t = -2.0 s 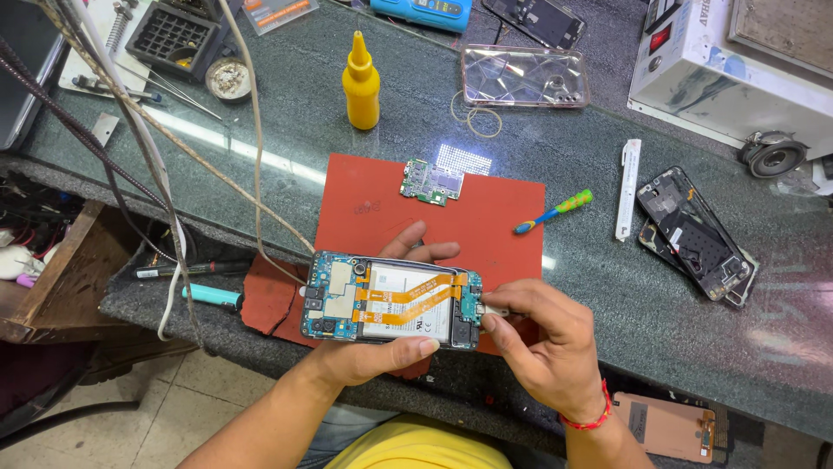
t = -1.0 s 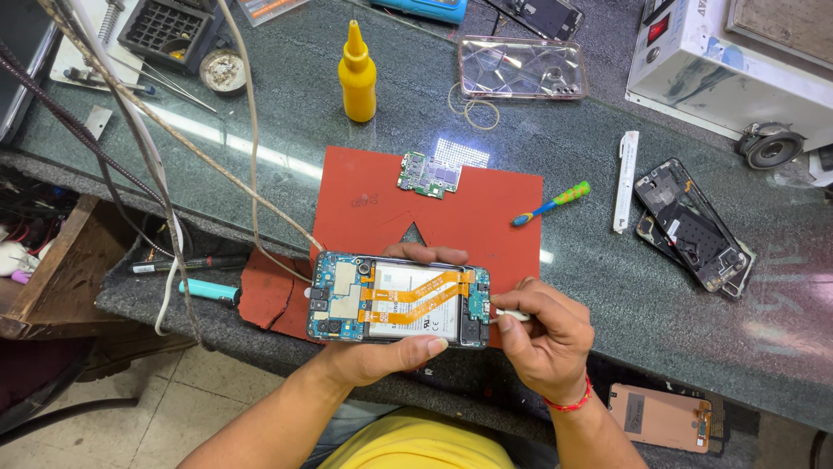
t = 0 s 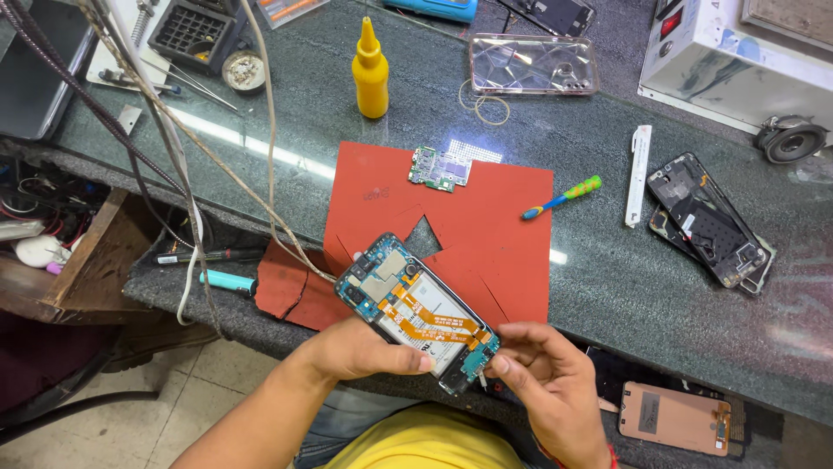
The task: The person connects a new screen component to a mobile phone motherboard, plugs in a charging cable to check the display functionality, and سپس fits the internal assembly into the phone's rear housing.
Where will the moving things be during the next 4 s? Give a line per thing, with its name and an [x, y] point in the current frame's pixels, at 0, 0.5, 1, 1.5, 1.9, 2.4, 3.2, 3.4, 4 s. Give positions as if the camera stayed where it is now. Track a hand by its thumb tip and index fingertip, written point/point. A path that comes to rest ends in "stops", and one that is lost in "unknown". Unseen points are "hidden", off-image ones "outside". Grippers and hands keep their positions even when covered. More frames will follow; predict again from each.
opened smartphone with new screen: [416, 314] [431, 316] [448, 338] [436, 323] [441, 314] [457, 296] [482, 284] [487, 284] [497, 234]
black phone housing frame: [707, 219] [707, 219] [707, 219] [707, 219] [707, 219] [707, 219] [717, 202] [724, 202] [667, 190]
left hand: [425, 366]/[456, 329] [425, 314]/[432, 286] [454, 330]/[462, 310] [442, 314]/[448, 294] [444, 306]/[451, 280] [446, 287]/[454, 260] [457, 273]/[508, 260] [460, 274]/[512, 260] [459, 197]/[527, 205]
right hand: [502, 360]/[501, 331] [497, 364]/[511, 332] [497, 316]/[487, 296] [506, 365]/[496, 351] [522, 349]/[512, 325] [511, 358]/[521, 315] [722, 272]/[733, 264] [752, 262]/[762, 261] [731, 270]/[721, 262]

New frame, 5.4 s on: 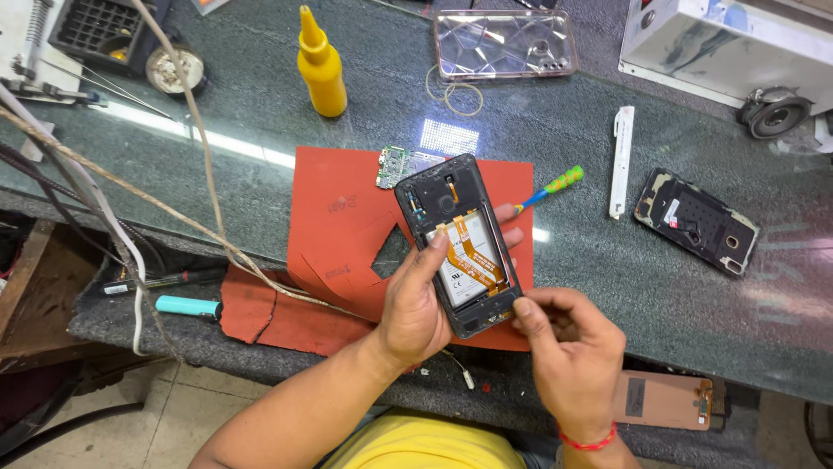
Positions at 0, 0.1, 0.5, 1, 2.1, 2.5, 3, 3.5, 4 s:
opened smartphone with new screen: [461, 250] [459, 250] [462, 249] [463, 252] [469, 270] [478, 298] [483, 420] [481, 430] [494, 317]
black phone housing frame: [458, 245] [457, 245] [461, 247] [462, 248] [468, 267] [478, 295] [486, 417] [483, 427] [495, 317]
left hand: [434, 226]/[486, 201] [435, 228]/[485, 201] [446, 238]/[486, 205] [455, 247]/[489, 209] [464, 261]/[510, 230] [470, 297]/[518, 270] [479, 412]/[518, 403] [466, 367]/[469, 380] [427, 302]/[444, 289]
right hand: [521, 304]/[530, 293] [496, 321]/[527, 292] [455, 340]/[511, 283] [454, 337]/[516, 281] [491, 352]/[484, 326] [479, 387]/[490, 336] [528, 369]/[513, 380] [512, 377]/[503, 390] [534, 321]/[529, 287]

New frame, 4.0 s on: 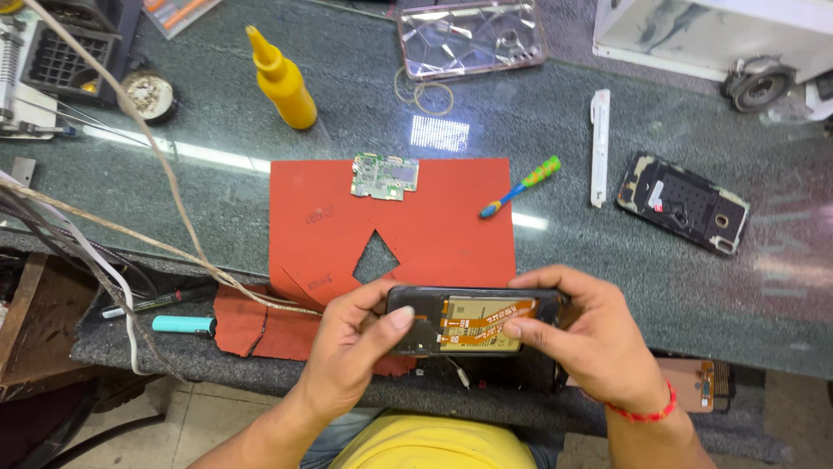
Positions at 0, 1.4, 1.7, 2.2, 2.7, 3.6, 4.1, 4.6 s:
opened smartphone with new screen: [474, 322] [467, 311] [464, 321] [455, 367] [438, 332] [448, 301] [447, 306] [452, 295]
black phone housing frame: [474, 322] [467, 308] [464, 318] [455, 367] [438, 332] [448, 297] [447, 305] [452, 293]
left hand: [403, 312]/[422, 297] [446, 312]/[452, 307] [434, 312]/[443, 311] [435, 345]/[445, 338] [397, 291]/[408, 294] [403, 297]/[417, 289] [412, 305]/[423, 297] [388, 288]/[406, 283]
right hand: [515, 322]/[510, 288] [482, 295]/[508, 269] [519, 273]/[498, 274] [490, 330]/[477, 315] [459, 365]/[449, 322] [472, 303]/[473, 286] [468, 311]/[472, 295] [536, 299]/[522, 274]

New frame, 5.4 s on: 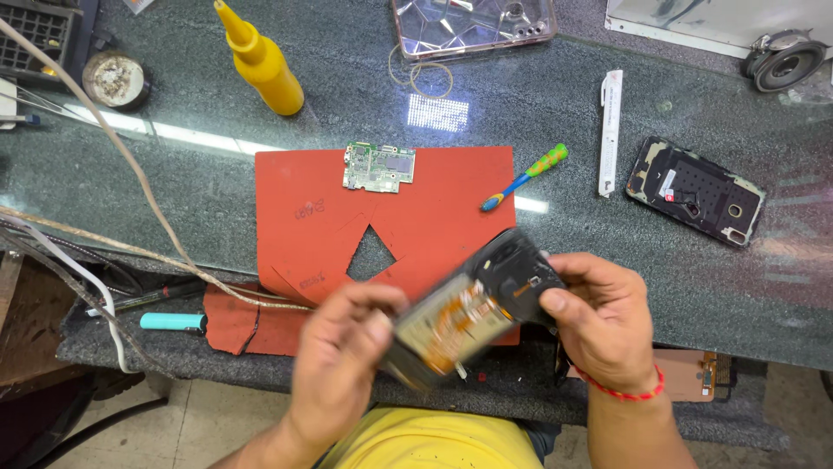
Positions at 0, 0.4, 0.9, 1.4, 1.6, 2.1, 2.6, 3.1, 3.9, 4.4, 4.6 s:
opened smartphone with new screen: [466, 311] [469, 375] [438, 308] [379, 275] [390, 284] [395, 273] [390, 274] [408, 259] [478, 227] [470, 207] [474, 205]
black phone housing frame: [466, 311] [469, 372] [438, 308] [379, 275] [390, 284] [395, 273] [390, 274] [408, 259] hidden hidden hidden
beige charging cable with white plug: [461, 371] [461, 371] [461, 371] [461, 371] [452, 370] [478, 349] [480, 340] [452, 361] [472, 328] [473, 308] [474, 306]
left hand: [382, 322]/[402, 302] [450, 328]/[453, 338] [354, 260]/[385, 250] [376, 271]/[396, 200] [365, 273]/[407, 202] [367, 244]/[402, 207] [372, 253]/[390, 205] [411, 243]/[417, 211] [445, 250]/[437, 184] [444, 247]/[451, 202] [445, 250]/[452, 207]
right hand: [543, 300]/[535, 270] [500, 331]/[488, 323] [441, 385]/[486, 286] [493, 367]/[481, 345] [485, 389]/[456, 375] [487, 361]/[499, 345] [490, 352]/[503, 344] [475, 346]/[490, 310] [498, 295]/[492, 247] [497, 273]/[493, 225] [499, 273]/[496, 228]

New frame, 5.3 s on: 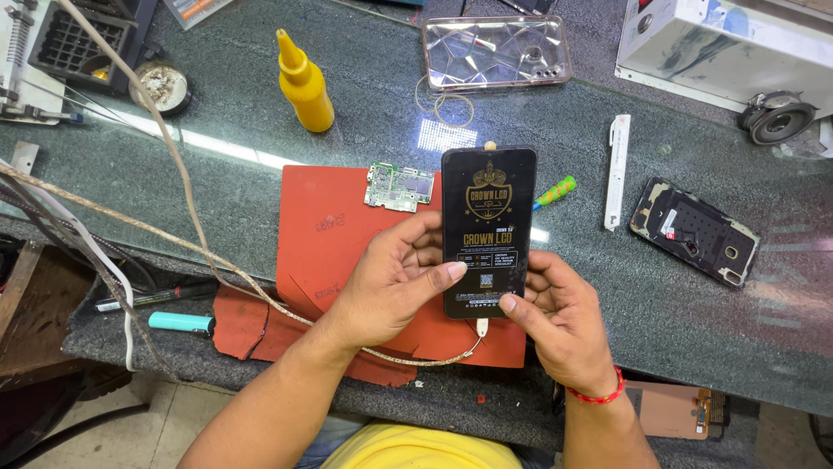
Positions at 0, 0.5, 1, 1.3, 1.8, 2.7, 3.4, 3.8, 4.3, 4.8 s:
opened smartphone with new screen: [488, 233] [487, 233] [446, 253] [441, 248] [451, 262] [447, 250] [443, 244] [439, 245] [431, 248] [377, 230]
beige charging cable with white plug: [482, 327] [480, 329] [448, 355] [439, 348] [426, 359] [433, 349] [434, 346] [433, 346] [435, 349] [456, 357]
left hand: [458, 270]/[467, 230] [457, 272]/[467, 232] [382, 209]/[495, 220] [374, 212]/[488, 220] [383, 227]/[492, 233] [383, 214]/[490, 229] [377, 209]/[488, 226] [374, 208]/[483, 226] [360, 216]/[478, 218] [292, 215]/[419, 185]
right hand: [508, 298]/[507, 255] [507, 299]/[506, 255] [479, 321]/[477, 264] [492, 312]/[519, 280] [459, 313]/[521, 220] [465, 382]/[484, 330] [427, 401]/[437, 350] [426, 401]/[438, 346] [436, 365]/[468, 338] [449, 358]/[458, 354]

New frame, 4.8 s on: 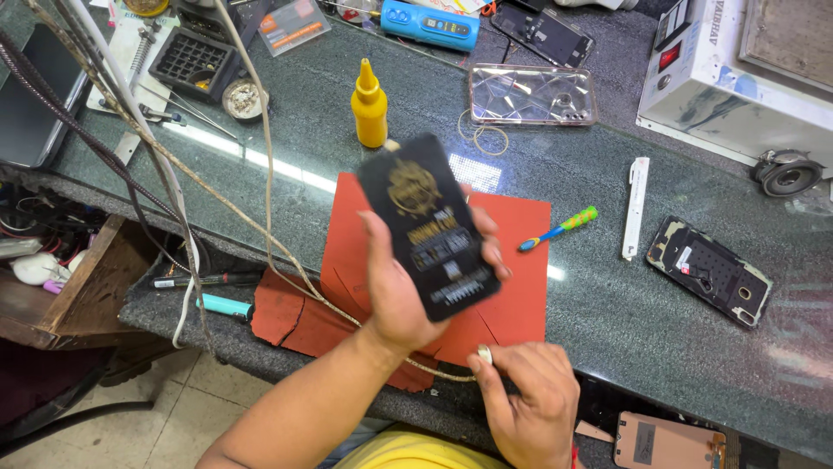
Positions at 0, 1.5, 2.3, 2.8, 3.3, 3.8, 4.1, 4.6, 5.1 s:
opened smartphone with new screen: [428, 228] [456, 246] [458, 222] [472, 238] [484, 255] [493, 269] [495, 271] [502, 267] [505, 265]
beige charging cable with white plug: [484, 354] [516, 321] [492, 308] [489, 327] [485, 342] [481, 362] [483, 363] [490, 357] [486, 352]
left hand: [357, 209]/[467, 193] [391, 218]/[475, 201] [395, 203]/[491, 178] [408, 216]/[517, 204] [421, 225]/[532, 225] [432, 213]/[541, 277] [436, 216]/[542, 273] [443, 224]/[545, 268] [452, 224]/[543, 252]
right hand: [477, 356]/[486, 353] [520, 335]/[528, 327] [485, 311]/[499, 309] [485, 322]/[501, 327] [539, 331]/[544, 323] [559, 290]/[544, 268] [560, 292]/[546, 270] [562, 282]/[551, 267] [566, 289]/[554, 270]

